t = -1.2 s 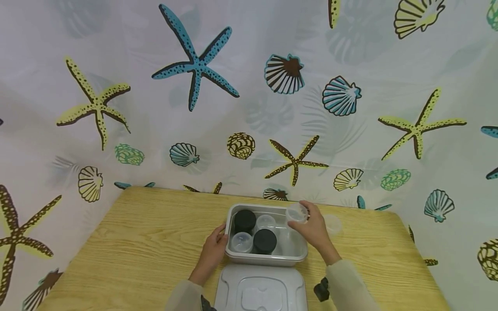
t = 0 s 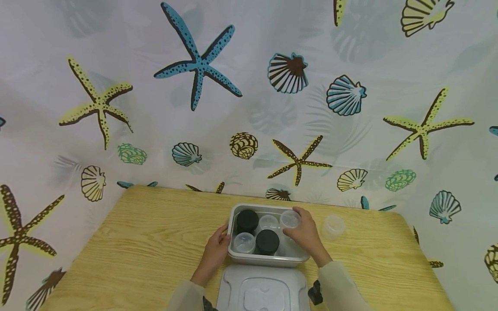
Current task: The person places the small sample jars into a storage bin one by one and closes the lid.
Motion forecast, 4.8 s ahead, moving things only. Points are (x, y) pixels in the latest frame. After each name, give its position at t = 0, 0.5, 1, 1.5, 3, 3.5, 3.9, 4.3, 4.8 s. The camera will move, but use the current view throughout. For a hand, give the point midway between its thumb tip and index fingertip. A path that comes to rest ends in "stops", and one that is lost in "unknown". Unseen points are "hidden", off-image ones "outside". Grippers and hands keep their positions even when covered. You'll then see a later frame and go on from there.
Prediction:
right hand: (272, 212) (270, 214) (269, 216) (270, 217) (275, 211) (286, 209) (298, 211) (306, 211) (313, 213)

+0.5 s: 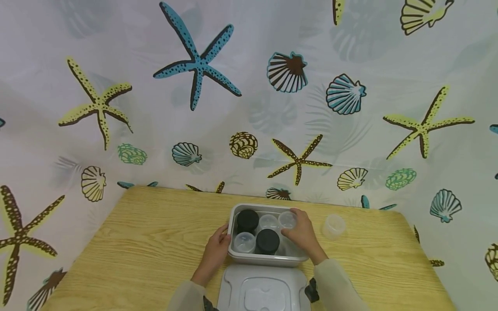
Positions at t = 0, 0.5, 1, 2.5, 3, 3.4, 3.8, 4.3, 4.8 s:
right hand: (270, 213) (269, 216) (270, 216) (275, 210) (287, 209) (298, 210) (306, 211) (313, 213) (314, 215)

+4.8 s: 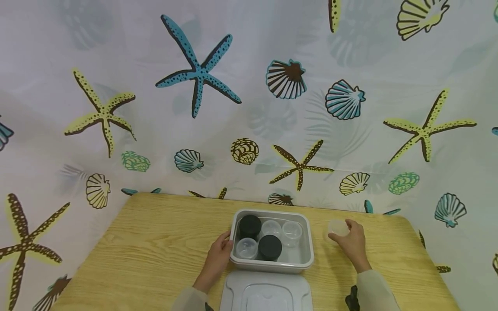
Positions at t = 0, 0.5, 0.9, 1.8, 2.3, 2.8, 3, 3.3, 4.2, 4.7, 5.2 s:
small clear plastic jar: (337, 230) (337, 230) (337, 231) (332, 233) (330, 231) (325, 227) (322, 226) (316, 226) (302, 231) (299, 236) (296, 238)
right hand: (317, 220) (317, 222) (316, 223) (311, 224) (309, 222) (304, 218) (301, 218) (295, 218) (283, 223) (281, 227) (279, 230)

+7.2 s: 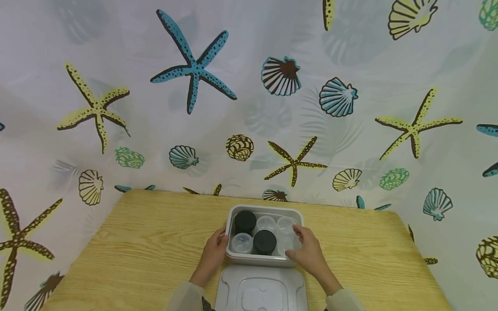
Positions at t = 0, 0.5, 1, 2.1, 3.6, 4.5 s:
left hand: (216, 223) (217, 223) (216, 223) (204, 209) (201, 237) (201, 252)
right hand: (272, 230) (273, 229) (276, 228) (286, 219) (290, 244) (290, 262)

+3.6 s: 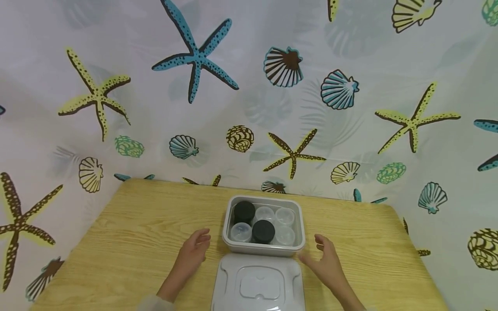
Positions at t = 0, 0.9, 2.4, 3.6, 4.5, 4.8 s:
white plastic bin lid: (258, 283) (258, 283) (259, 287) (263, 281) (264, 247) (263, 234)
left hand: (200, 226) (200, 241) (208, 260) (209, 251) (212, 221) (213, 211)
right hand: (288, 235) (288, 252) (283, 266) (291, 259) (291, 231) (288, 221)

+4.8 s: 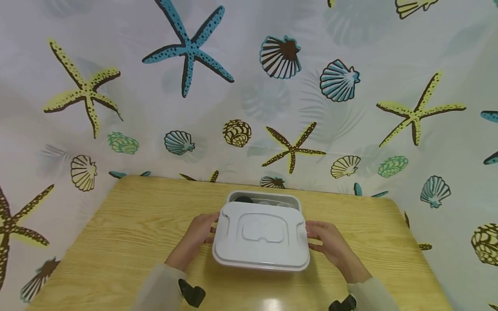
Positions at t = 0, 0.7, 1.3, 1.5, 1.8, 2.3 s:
white plastic bin lid: (261, 232) (261, 218) (264, 214) (264, 215) (264, 215) hidden
left hand: (210, 209) (214, 199) stops
right hand: (287, 217) (281, 205) stops

